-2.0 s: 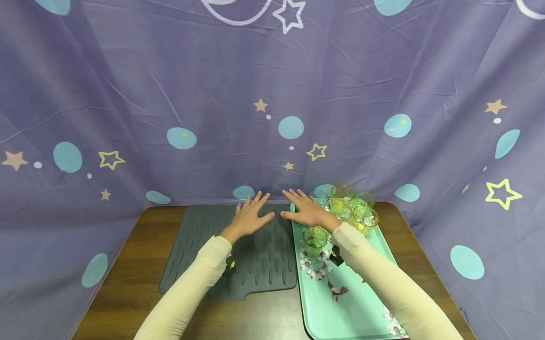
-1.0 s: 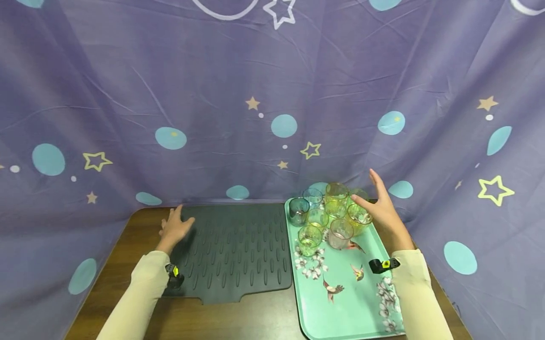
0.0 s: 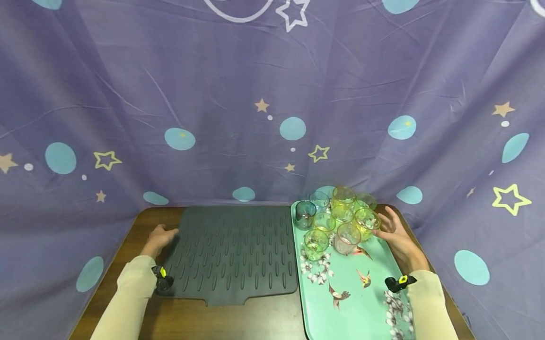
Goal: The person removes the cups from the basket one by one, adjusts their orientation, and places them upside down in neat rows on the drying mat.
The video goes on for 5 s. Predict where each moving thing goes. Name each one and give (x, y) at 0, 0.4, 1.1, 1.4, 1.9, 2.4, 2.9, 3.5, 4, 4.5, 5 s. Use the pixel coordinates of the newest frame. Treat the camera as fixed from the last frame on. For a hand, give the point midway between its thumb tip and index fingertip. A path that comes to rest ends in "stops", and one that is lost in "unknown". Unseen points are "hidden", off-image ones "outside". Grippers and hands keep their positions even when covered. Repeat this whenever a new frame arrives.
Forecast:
amber glass cup: (364, 223) (364, 223) (369, 224) (370, 226) (375, 230) (356, 207) (334, 179) (285, 182) (275, 195) (271, 206) (273, 212)
left hand: (166, 229) (170, 235) (167, 239) stops
right hand: (374, 219) (371, 222) (363, 225) (364, 226) (374, 230) unknown

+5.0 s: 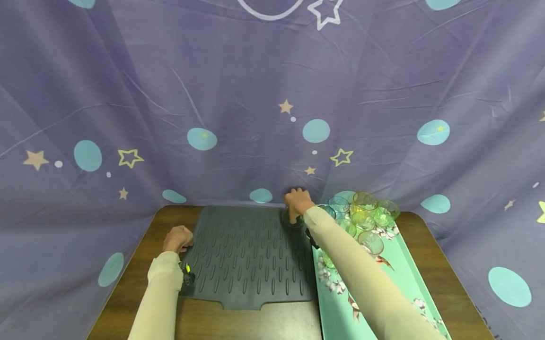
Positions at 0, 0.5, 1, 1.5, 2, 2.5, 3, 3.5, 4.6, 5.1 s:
right hand: (284, 214) (283, 216) (280, 215) (277, 210) (305, 193) (357, 199) (366, 221) (368, 236) (365, 247) (367, 247)

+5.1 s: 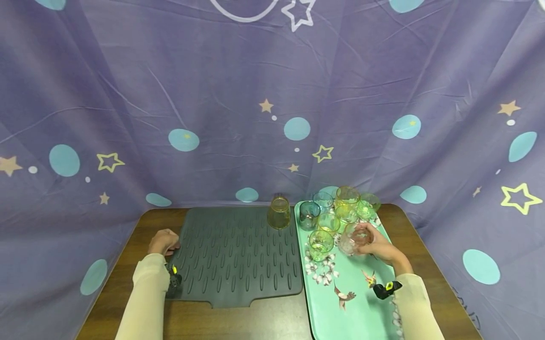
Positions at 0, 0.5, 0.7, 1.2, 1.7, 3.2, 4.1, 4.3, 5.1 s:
pink glass cup: (355, 239) (359, 229) (358, 219) (342, 205) (312, 196) (254, 201) (254, 213) stops
right hand: (350, 240) (352, 227) (351, 217) (336, 203) (308, 195) (247, 199) (247, 212) stops

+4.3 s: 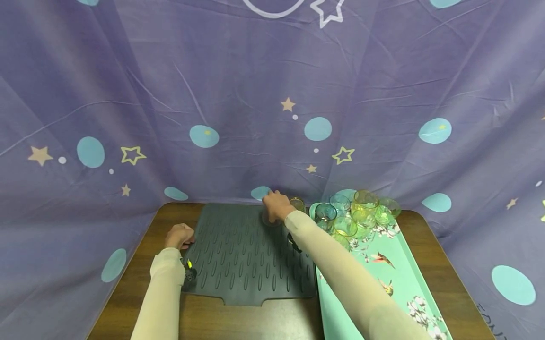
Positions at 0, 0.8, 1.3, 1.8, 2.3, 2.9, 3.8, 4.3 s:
right hand: (263, 213) (260, 214) (264, 206) (299, 181) (352, 183) (367, 205) (366, 218) (361, 222)

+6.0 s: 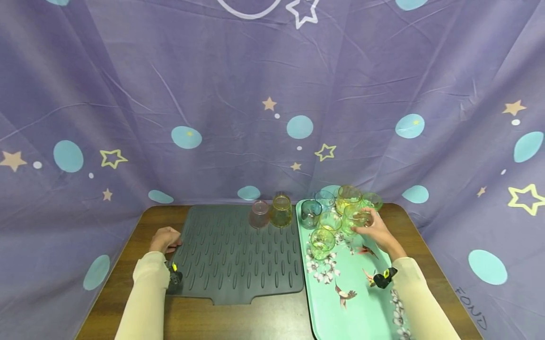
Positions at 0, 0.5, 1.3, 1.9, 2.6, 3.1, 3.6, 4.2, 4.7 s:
green glass cup: (356, 221) (359, 213) (317, 185) (267, 181) (234, 192) (231, 206) (232, 213) (233, 218) (232, 218)
right hand: (350, 219) (351, 212) (312, 185) (258, 180) (226, 195) (224, 207) (225, 214) (226, 219) (223, 216)

